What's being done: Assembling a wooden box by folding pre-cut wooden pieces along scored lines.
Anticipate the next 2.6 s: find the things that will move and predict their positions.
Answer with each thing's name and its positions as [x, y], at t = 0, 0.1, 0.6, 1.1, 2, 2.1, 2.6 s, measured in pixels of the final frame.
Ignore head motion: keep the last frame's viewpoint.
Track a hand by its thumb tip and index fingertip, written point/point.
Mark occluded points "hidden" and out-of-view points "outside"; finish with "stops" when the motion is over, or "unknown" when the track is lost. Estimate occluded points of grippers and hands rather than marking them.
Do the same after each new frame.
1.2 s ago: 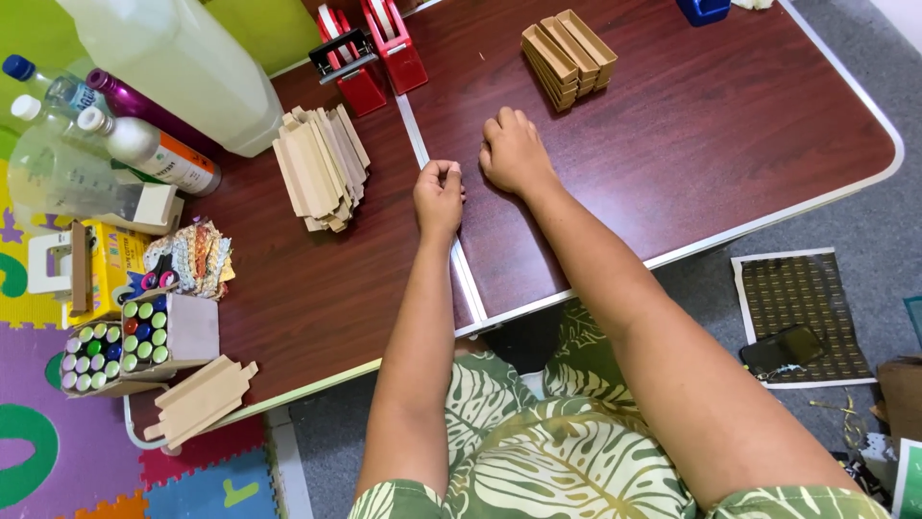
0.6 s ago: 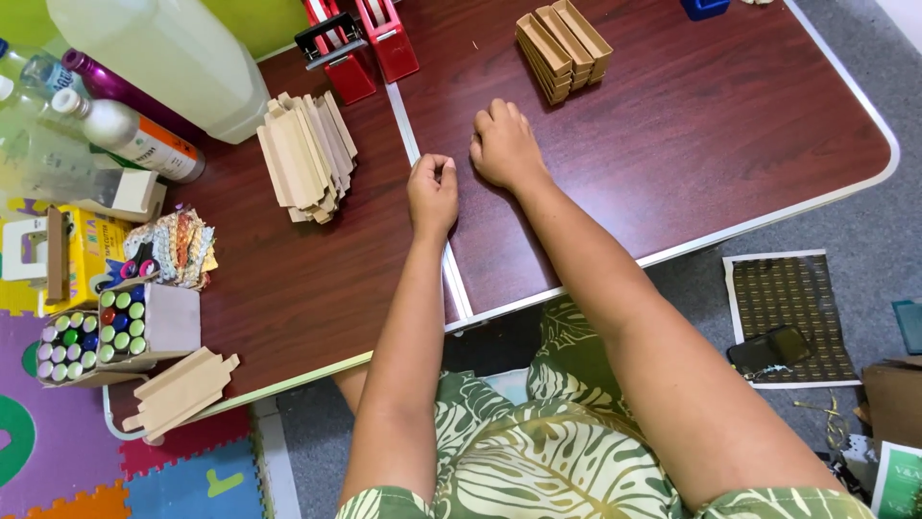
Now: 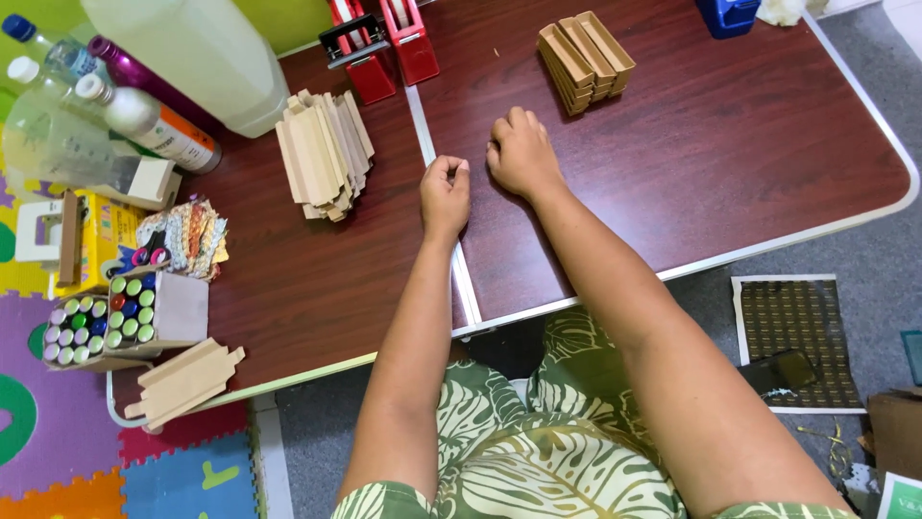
right hand: [490, 147]/[499, 143] [490, 146]/[499, 142] [490, 146]/[499, 141] [531, 104]/[533, 103] [590, 89]/[587, 76] [595, 87]/[586, 78] [584, 75]/[579, 83]

